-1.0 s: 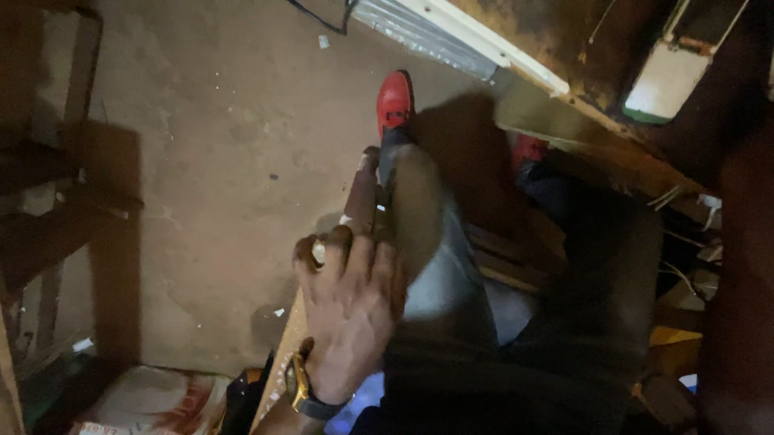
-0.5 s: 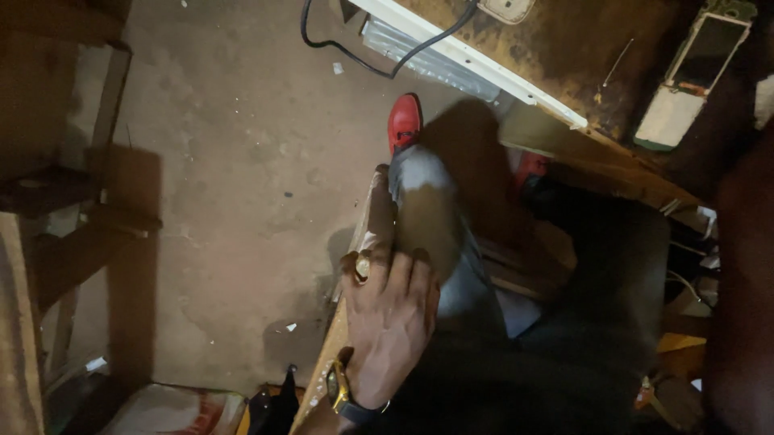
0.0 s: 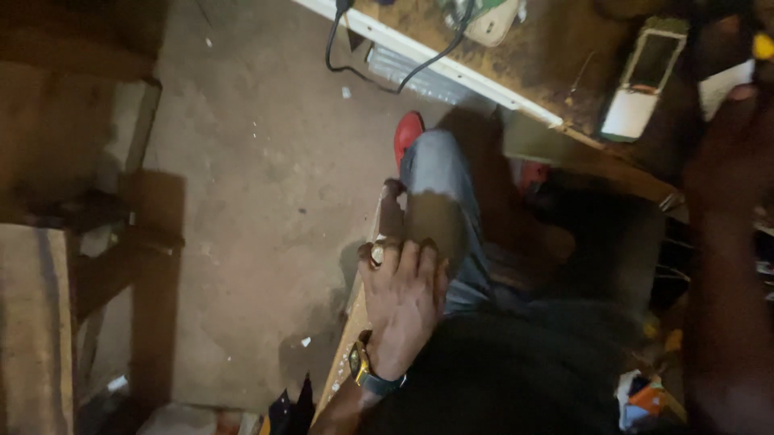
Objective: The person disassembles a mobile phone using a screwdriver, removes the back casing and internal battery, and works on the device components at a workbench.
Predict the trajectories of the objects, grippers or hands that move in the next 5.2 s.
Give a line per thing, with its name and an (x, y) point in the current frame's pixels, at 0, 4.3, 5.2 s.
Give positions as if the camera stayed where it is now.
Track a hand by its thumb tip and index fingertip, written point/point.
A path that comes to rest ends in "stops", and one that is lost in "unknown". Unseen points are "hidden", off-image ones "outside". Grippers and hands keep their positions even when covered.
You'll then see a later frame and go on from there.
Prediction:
left hand: (443, 260)/(428, 252) (563, 148)/(553, 142) (615, 108)/(625, 65)
right hand: (750, 93)/(751, 67) (761, 56)/(752, 44) outside

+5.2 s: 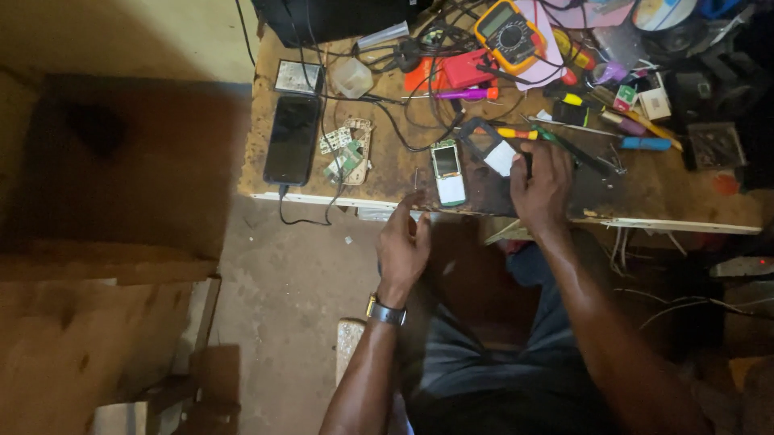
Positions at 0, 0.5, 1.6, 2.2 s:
thin short piece of wire: (417, 179) (399, 178) (401, 171) (401, 171)
left hand: (427, 216)/(420, 194) (426, 213)/(404, 177) (401, 201)/(407, 196) (400, 203)/(407, 196)

